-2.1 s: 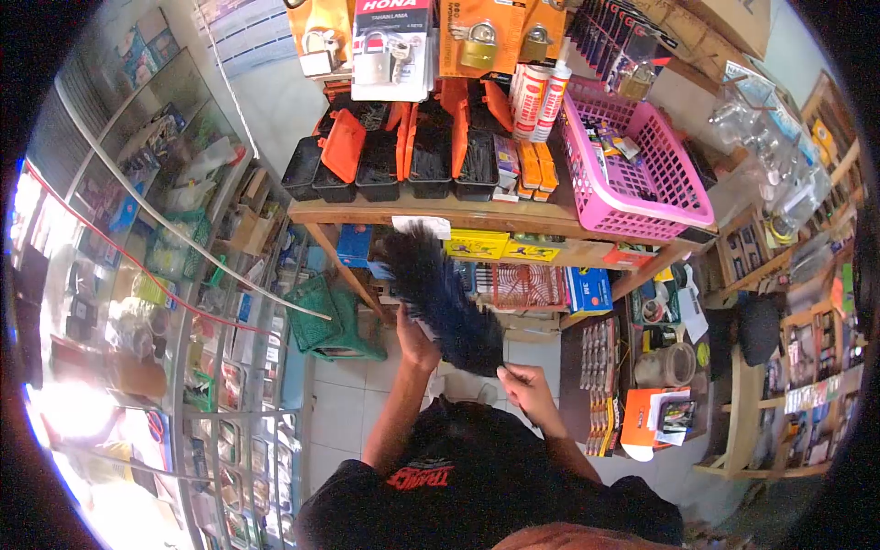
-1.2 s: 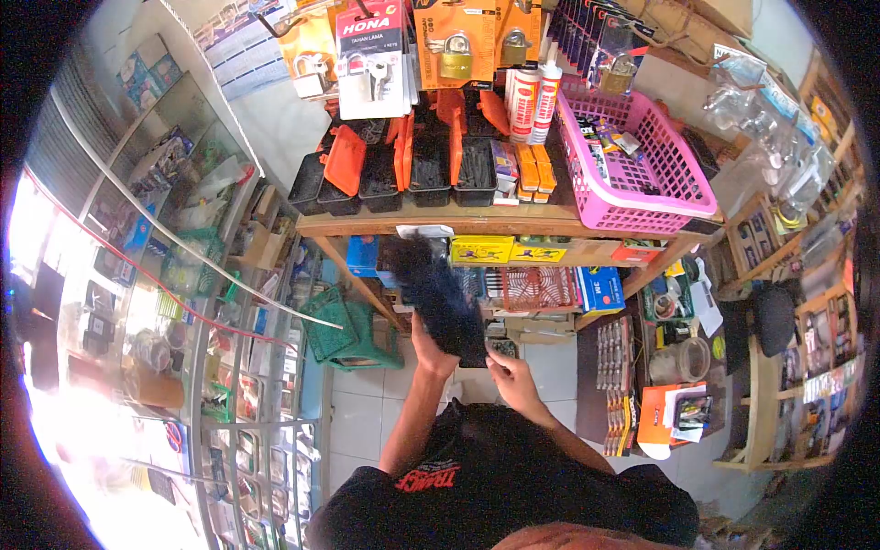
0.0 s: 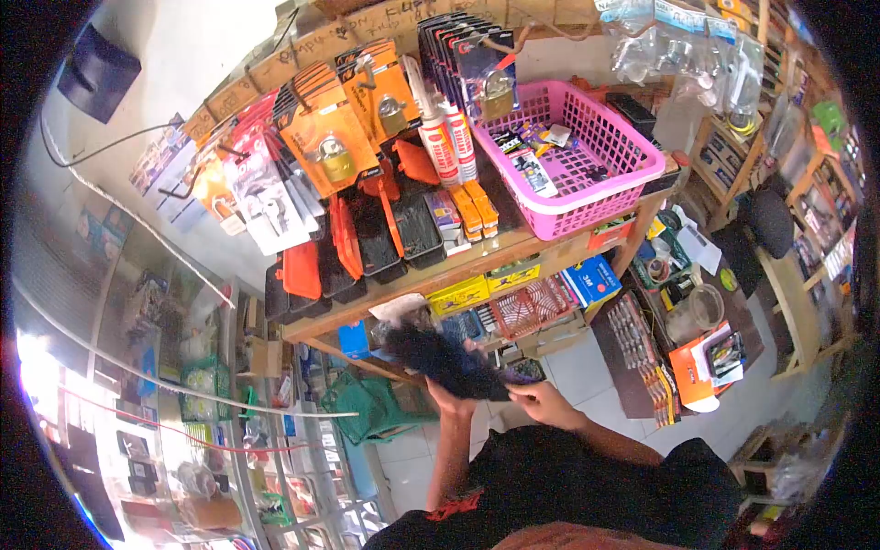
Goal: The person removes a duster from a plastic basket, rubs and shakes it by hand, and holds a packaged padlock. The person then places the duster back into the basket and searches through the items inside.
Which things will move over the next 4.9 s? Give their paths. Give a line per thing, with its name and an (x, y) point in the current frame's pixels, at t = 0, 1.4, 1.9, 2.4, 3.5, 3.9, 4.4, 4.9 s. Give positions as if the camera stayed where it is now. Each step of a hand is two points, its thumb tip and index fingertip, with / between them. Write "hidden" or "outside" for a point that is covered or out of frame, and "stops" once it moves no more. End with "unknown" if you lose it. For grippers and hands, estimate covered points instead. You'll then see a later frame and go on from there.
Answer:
black feather duster with pink handle: (451, 363) (607, 159) (681, 212) (681, 212) (588, 146) (589, 120) (580, 143) (573, 147)
brass padlock on dark blue card: hidden (469, 289) (549, 108) (519, 102) (500, 93) stops
left hand: (427, 360)/(448, 338) (460, 283)/(460, 278) (542, 106)/(521, 64) (551, 116)/(500, 41) (542, 266)/(529, 228) (551, 210)/(538, 187) (594, 178)/(590, 147) (583, 193)/(591, 158)
right hand: (515, 397)/(509, 384) (621, 206)/(629, 155) (575, 110)/(563, 99) (542, 86)/(534, 72) (629, 178)/(628, 157) (637, 142)/(627, 129) (613, 165)/(597, 161) (599, 191)/(590, 178)

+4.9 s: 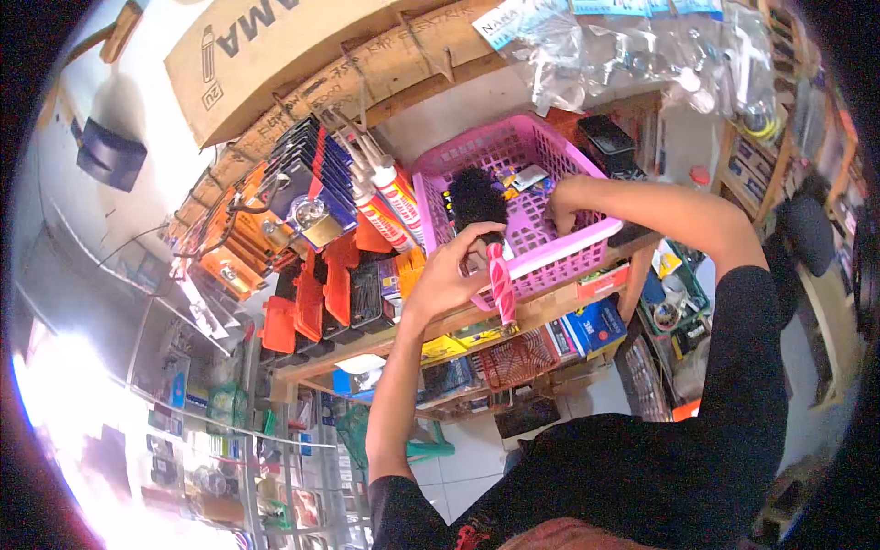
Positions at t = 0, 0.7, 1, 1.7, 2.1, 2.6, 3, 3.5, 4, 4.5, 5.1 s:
black feather duster with pink handle: (481, 217) (492, 222) (493, 225) (487, 236) (490, 198) (609, 278) (621, 299) (575, 313) (571, 346) (591, 353) (577, 375)
brass padlock on dark blue card: hidden (558, 220) (538, 194) (429, 195) (421, 206) (517, 314) (542, 338) (538, 335) (535, 341) (531, 348) hidden
left hand: (491, 273)/(500, 229) (466, 187)/(456, 173) (492, 195)/(479, 175) (440, 187)/(438, 190) (429, 195)/(422, 195) (529, 316)/(545, 327) (510, 305)/(562, 313) (486, 302)/(548, 303) (497, 332)/(527, 309) (500, 333)/(536, 317) (531, 344)/(552, 330)
right hand: (564, 244)/(562, 225) (560, 234)/(554, 218) (529, 185)/(532, 168) (464, 190)/(496, 204) (517, 223)/(503, 195) (616, 393)/(619, 342) (597, 423)/(588, 397) (616, 397)/(603, 407) (630, 385)/(642, 393) (653, 380)/(667, 385) (654, 397)/(667, 393)

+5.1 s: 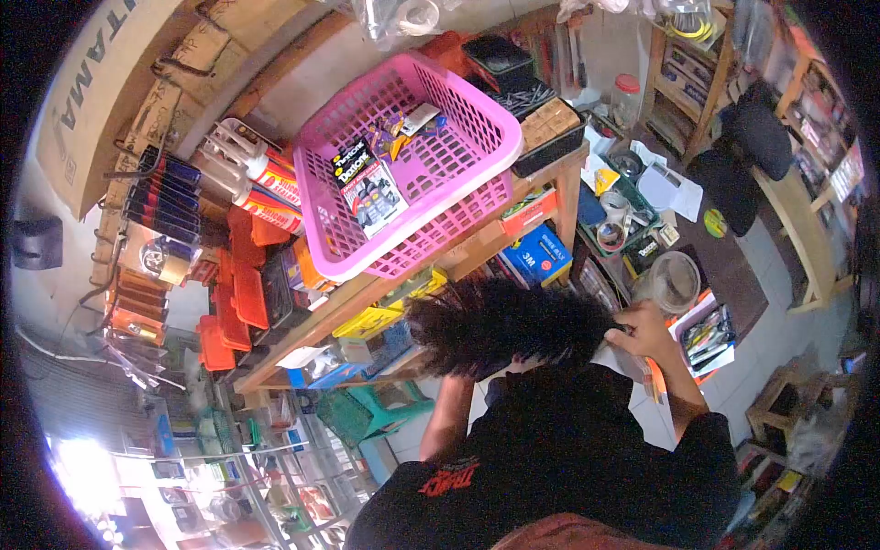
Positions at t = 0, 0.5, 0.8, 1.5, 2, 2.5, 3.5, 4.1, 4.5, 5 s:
black feather duster with pink handle: (512, 327) (490, 329) (509, 307) (524, 292) (478, 299) (478, 279) (513, 316) (509, 319) (521, 312) (491, 306)
brass padlock on dark blue card: hidden hidden hidden hidden hidden hidden hidden hidden (425, 309) (407, 300)
left hand: (445, 308)/(472, 282) (494, 338)/(488, 306) (415, 309)/(476, 289) (434, 301)/(474, 279) (515, 352)/(537, 347) (499, 321)/(528, 327) (406, 304)/(428, 269) (371, 295)/(436, 260) (366, 294)/(427, 269) (384, 300)/(415, 266)
right hand: (605, 340)/(621, 331) (591, 339)/(616, 335) (595, 322)/(614, 323) (607, 336)/(624, 355) (585, 336)/(588, 354) (597, 365)/(606, 340) (633, 343)/(641, 338) (628, 337)/(650, 343) (625, 334)/(635, 342) (605, 335)/(618, 347)

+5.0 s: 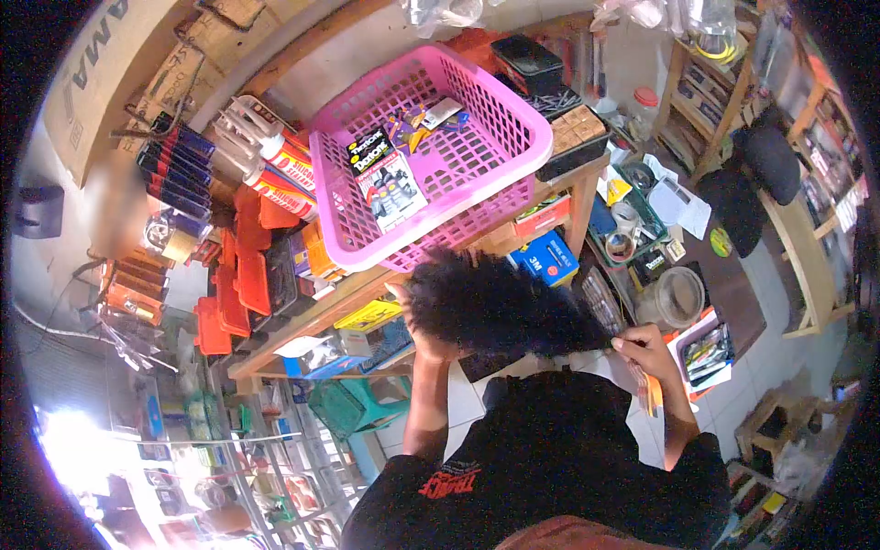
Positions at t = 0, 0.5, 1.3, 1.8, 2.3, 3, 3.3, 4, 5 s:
black feather duster with pink handle: (502, 308) (500, 319) (487, 325) (480, 339) (491, 339) (504, 310) (494, 316) stops
brass padlock on dark blue card: (422, 296) (403, 285) (420, 278) (430, 274) (420, 277) (419, 301) hidden hidden (403, 304)
left hand: (397, 295)/(430, 262) (368, 288)/(404, 246) (419, 306)/(455, 274) (400, 285)/(432, 256) (384, 297)/(426, 263) (395, 300)/(428, 263) (406, 303)/(431, 261) (462, 316)/(468, 276) (363, 300)/(415, 259)
right hand: (614, 344)/(625, 357) (591, 374)/(592, 386) (572, 387)/(576, 398) (575, 391)/(595, 401) (575, 389)/(596, 399) (587, 380)/(607, 391) (584, 381)/(600, 392) (580, 383)/(580, 389) (579, 381)/(582, 394)

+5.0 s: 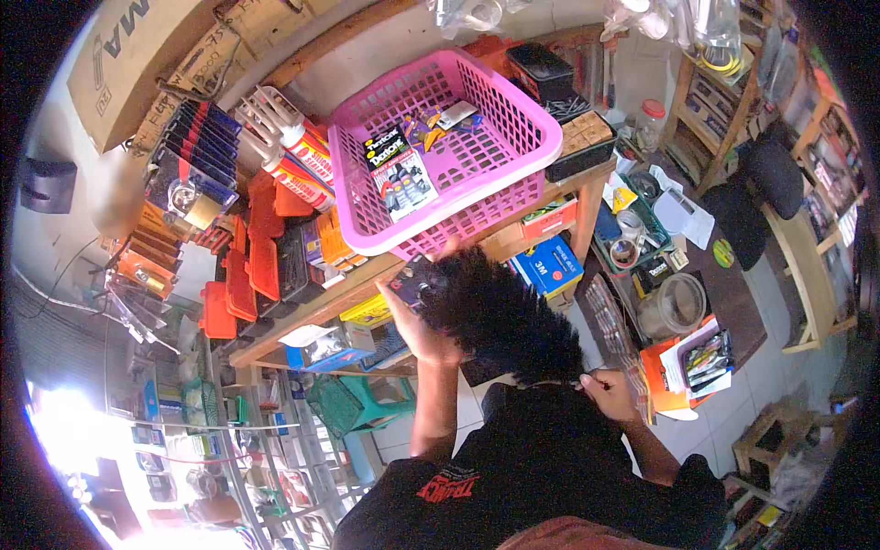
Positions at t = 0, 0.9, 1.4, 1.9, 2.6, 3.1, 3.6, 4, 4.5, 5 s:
black feather duster with pink handle: (502, 316) (502, 297) (472, 328) (473, 335) (483, 321) (547, 283) (501, 315) (488, 304) (492, 328) (491, 327)
brass padlock on dark blue card: (415, 287) (425, 289) (421, 265) (428, 270) (447, 282) (458, 289) hidden hidden hidden (443, 277)
left hand: (376, 282)/(430, 244) (389, 275)/(430, 233) (384, 280)/(418, 235) (384, 294)/(413, 258) (406, 278)/(438, 254) (435, 280)/(454, 267) (424, 286)/(441, 263) (448, 305)/(476, 269) (400, 299)/(431, 267) (391, 292)/(435, 264)
right hand: (581, 378)/(585, 392) (576, 364)/(595, 376) (565, 370)/(577, 378) (568, 371)/(581, 385) (568, 377)/(568, 392) (607, 361)/(611, 383) (591, 364)/(593, 379) (582, 357)/(586, 369) (586, 368)/(597, 379) (586, 365)/(589, 375)

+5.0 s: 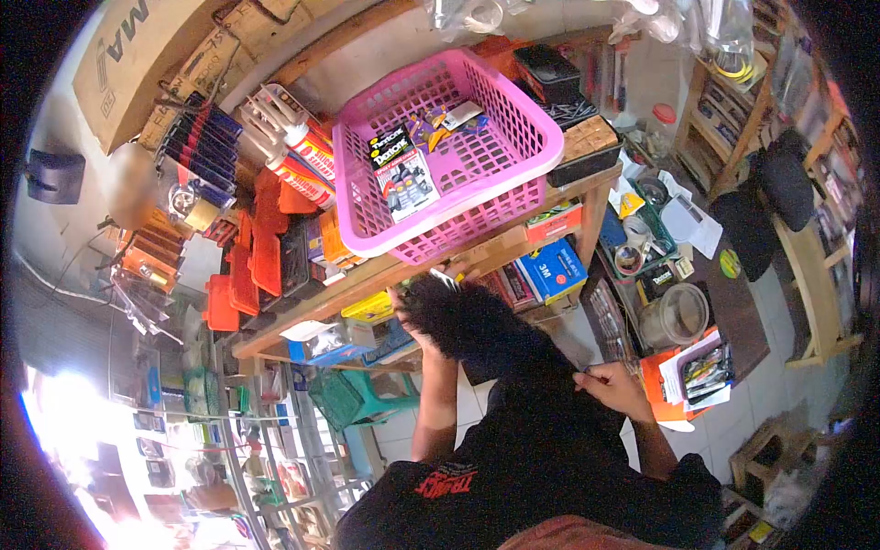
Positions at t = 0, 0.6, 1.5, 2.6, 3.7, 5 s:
black feather duster with pink handle: (488, 330) (507, 311) (492, 320) (460, 315) (343, 187) (282, 385)
brass padlock on dark blue card: (440, 280) hidden hidden hidden (359, 385) (131, 274)
left hand: (388, 293)/(432, 267) (386, 288)/(434, 256) (412, 285)/(450, 248) (418, 320)/(454, 292) (328, 366)/(345, 362) (154, 305)/(106, 263)
right hand: (581, 374)/(584, 384) (587, 366)/(591, 376) (575, 378)/(577, 392) (546, 377)/(564, 390) (474, 246)/(479, 163) (144, 285)/(133, 230)

